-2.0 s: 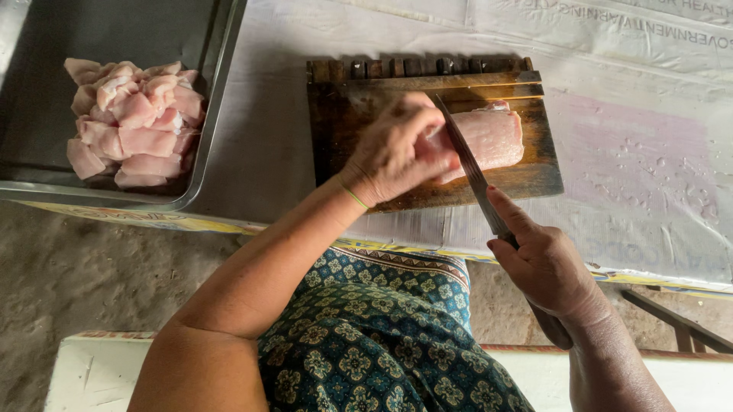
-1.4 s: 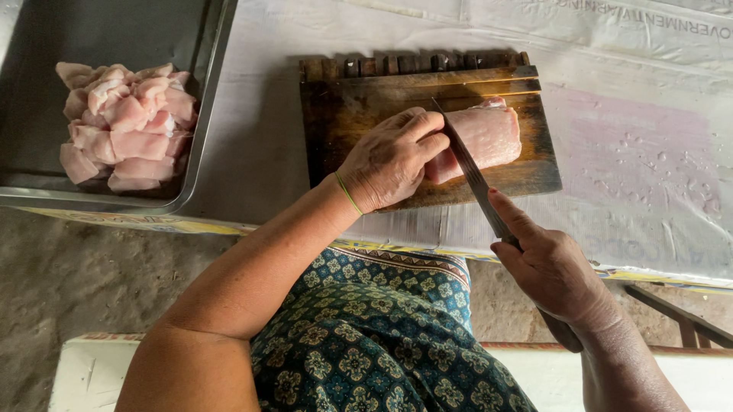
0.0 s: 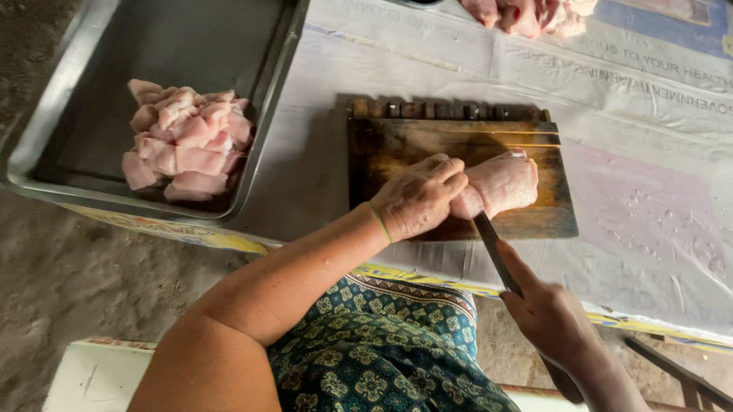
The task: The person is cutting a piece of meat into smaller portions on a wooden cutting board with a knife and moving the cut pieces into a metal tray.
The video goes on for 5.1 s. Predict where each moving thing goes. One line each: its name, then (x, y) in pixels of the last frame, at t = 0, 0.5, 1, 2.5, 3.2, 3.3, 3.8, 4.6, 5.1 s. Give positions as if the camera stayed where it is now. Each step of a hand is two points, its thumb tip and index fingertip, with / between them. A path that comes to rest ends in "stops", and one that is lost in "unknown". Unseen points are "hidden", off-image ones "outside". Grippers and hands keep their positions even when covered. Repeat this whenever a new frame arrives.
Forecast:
large kitchen knife: (507, 275) (492, 251) (503, 258) (479, 235) (467, 236) (459, 218) (497, 242) (521, 255) (546, 266)
large block of raw pork: (499, 184) (508, 187) (514, 188) (504, 185) stops
cut chunk of raw pork: hidden hidden hidden (449, 158) (455, 194) (442, 186) (397, 170) (413, 160) (437, 185)
left hand: (445, 192)/(455, 189) (455, 200)/(468, 191) (457, 200)/(462, 190) (447, 154)/(434, 153) (459, 199)/(442, 200) (448, 186)/(435, 193) (408, 165)/(402, 149) (415, 166)/(418, 164) (441, 204)/(445, 142)
right hand: (501, 293)/(505, 234) (487, 268)/(494, 213) (500, 276)/(507, 216) (480, 255)/(484, 198) (471, 256)/(472, 200) (467, 235)/(463, 183) (489, 260)/(496, 205) (515, 293)/(529, 234) (537, 306)/(555, 241)

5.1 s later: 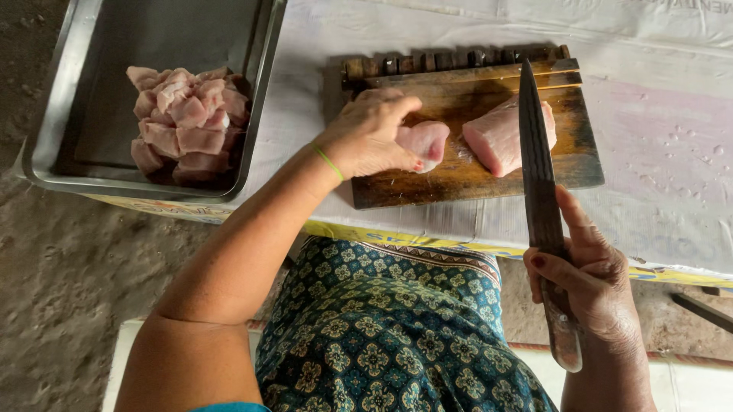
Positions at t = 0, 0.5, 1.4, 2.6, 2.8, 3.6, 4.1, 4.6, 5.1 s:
large kitchen knife: (545, 217) (541, 215) (486, 217) (445, 205) (424, 177) (432, 190) (453, 200) (459, 201) (531, 187)
cut chunk of raw pork: (421, 144) (429, 149) (408, 142) (407, 148) (407, 148) (404, 146) (401, 146) (373, 146) (380, 128)
narrow slice of raw pork: hidden hidden hidden hidden hidden (420, 137) (422, 129) (435, 138) (461, 125)
left hand: (429, 164)/(424, 97) (431, 159)/(414, 143) (399, 125)/(399, 126) (394, 133)/(396, 135) (398, 136)/(397, 134) (391, 133)/(383, 134) (399, 150)/(384, 149) (373, 154)/(353, 142) (391, 122)/(372, 118)
right hand: (536, 259)/(554, 190) (532, 258)/(557, 193) (486, 254)/(493, 193) (445, 234)/(444, 173) (428, 192)/(420, 141) (438, 216)/(431, 162) (456, 228)/(458, 172) (464, 229)/(464, 171) (520, 208)/(541, 146)

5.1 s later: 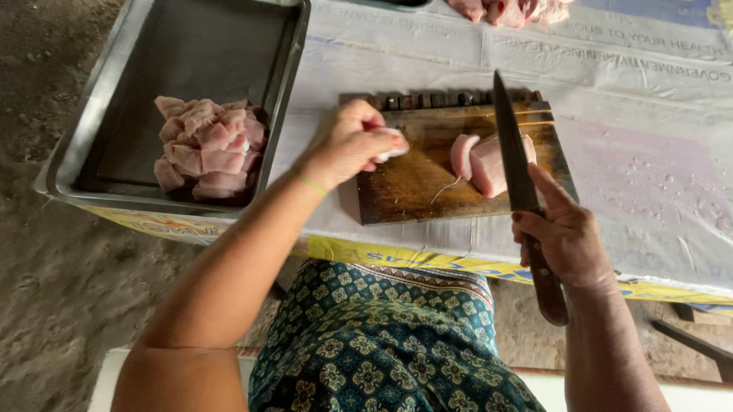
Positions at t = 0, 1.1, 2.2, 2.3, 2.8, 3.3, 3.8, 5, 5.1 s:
large kitchen knife: (525, 199) (517, 221) (501, 236) (496, 236) (461, 245) (454, 245) (435, 210) (473, 183) (495, 175)
cut chunk of raw pork: (389, 145) (417, 155) (421, 160) (418, 162) (403, 164) (400, 166) (404, 168) (392, 163) (389, 171)
small fatty piece of raw pork: hidden hidden hidden hidden hidden (420, 157) (420, 158) (435, 162) (435, 162)
left hand: (401, 140)/(382, 137) (424, 152)/(405, 159) (418, 189)/(421, 152) (414, 190)/(416, 144) (401, 180)/(401, 158) (405, 174)/(399, 162) (407, 173)/(404, 170) (399, 159)/(398, 151) (395, 167)/(389, 146)
right hand: (516, 218)/(532, 163) (514, 259)/(531, 204) (500, 270)/(512, 213) (493, 272)/(505, 214) (465, 274)/(461, 217) (461, 277)/(455, 220) (438, 239)/(436, 182) (468, 209)/(480, 156) (487, 209)/(509, 150)

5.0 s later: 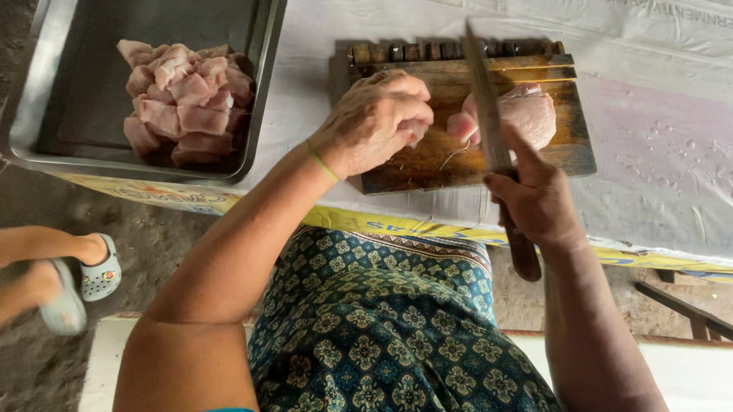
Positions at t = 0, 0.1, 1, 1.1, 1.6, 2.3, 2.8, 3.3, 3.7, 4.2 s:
large kitchen knife: (498, 156) (525, 148) (573, 176) (578, 168) (581, 166) (534, 181) (485, 204) (491, 204) (477, 216) (472, 215)
cut chunk of raw pork: (412, 129) (408, 139) (429, 122) (418, 135) (414, 133) (409, 111) (410, 114) (412, 125) (415, 133) (401, 140)
left hand: (420, 125)/(421, 116) (414, 134)/(409, 109) (436, 124)/(422, 115) (414, 147)/(408, 132) (418, 124)/(410, 114) (414, 83)/(397, 87) (431, 109)/(408, 87) (410, 129)/(409, 110) (460, 63)/(438, 34) (431, 76)/(412, 46)
right hand: (491, 183)/(509, 125) (513, 185)/(544, 119) (564, 195)/(596, 151) (565, 190)/(594, 145) (566, 197)/(605, 146) (529, 215)/(546, 156) (487, 228)/(489, 178) (494, 231)/(495, 178) (479, 237)/(479, 187) (475, 235)/(472, 187)

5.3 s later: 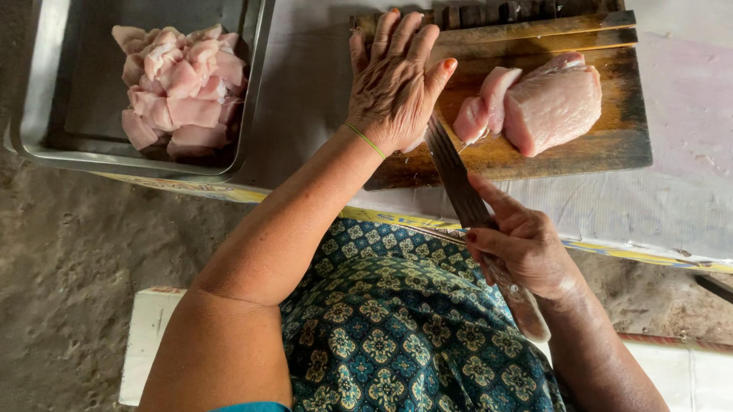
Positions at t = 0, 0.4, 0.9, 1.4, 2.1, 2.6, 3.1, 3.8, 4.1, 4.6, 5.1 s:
large kitchen knife: (472, 211) (464, 212) (444, 203) (451, 225) (410, 177) (419, 161) (423, 173) (423, 178) (436, 196) (428, 187) (419, 158)
cut chunk of raw pork: (412, 141) (415, 141) hidden hidden hidden (403, 116) stops
left hand: (448, 64)/(428, 25) (446, 66)/(427, 29) (458, 75)/(440, 23) (460, 77)/(446, 24) (466, 86)/(443, 7) (400, 106)/(375, 93) (381, 101)/(378, 105) (379, 109)/(377, 112) (377, 121)/(373, 122) (367, 106)/(362, 107) (383, 142)/(383, 132)
right hand: (472, 237)/(473, 181) (464, 235)/(465, 178) (436, 221)/(448, 164) (443, 242)/(458, 181) (395, 193)/(409, 129) (422, 199)/(417, 135) (426, 207)/(425, 140) (435, 214)/(421, 149) (445, 229)/(434, 167) (436, 219)/(428, 154) (428, 192)/(417, 127)

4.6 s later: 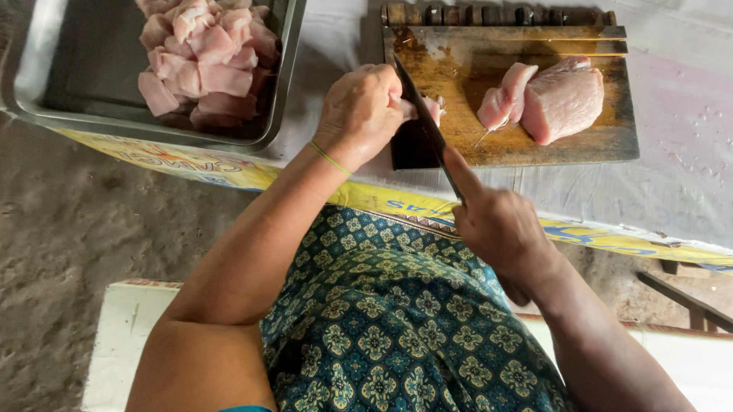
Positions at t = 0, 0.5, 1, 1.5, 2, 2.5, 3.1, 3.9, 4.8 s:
large kitchen knife: (454, 177) (445, 150) (583, 146) (643, 161) (645, 173) (640, 178) (621, 191) (506, 223) (493, 227)
cut chunk of raw pork: (424, 110) (435, 109) (437, 115) (335, 72) (223, 25) (173, 15) stops
small fatty piece of raw pork: (494, 108) (494, 108) (494, 108) (494, 108) (494, 108) (502, 123) (458, 125) (425, 130) (428, 133)
left hand: (399, 97)/(394, 97) (418, 130)/(422, 121) (439, 116)/(431, 111) (431, 104)/(432, 100) (237, 21)/outside (499, 144)/(493, 112) (455, 121)/(456, 86) (470, 65)/(456, 43) (466, 61)/(449, 36)
right hand: (458, 208)/(456, 146) (451, 183)/(447, 120) (580, 183)/(601, 110) (642, 182)/(652, 160) (648, 195)/(666, 161) (647, 193)/(656, 159) (626, 218)/(632, 169) (513, 245)/(506, 195) (498, 248)/(492, 197)

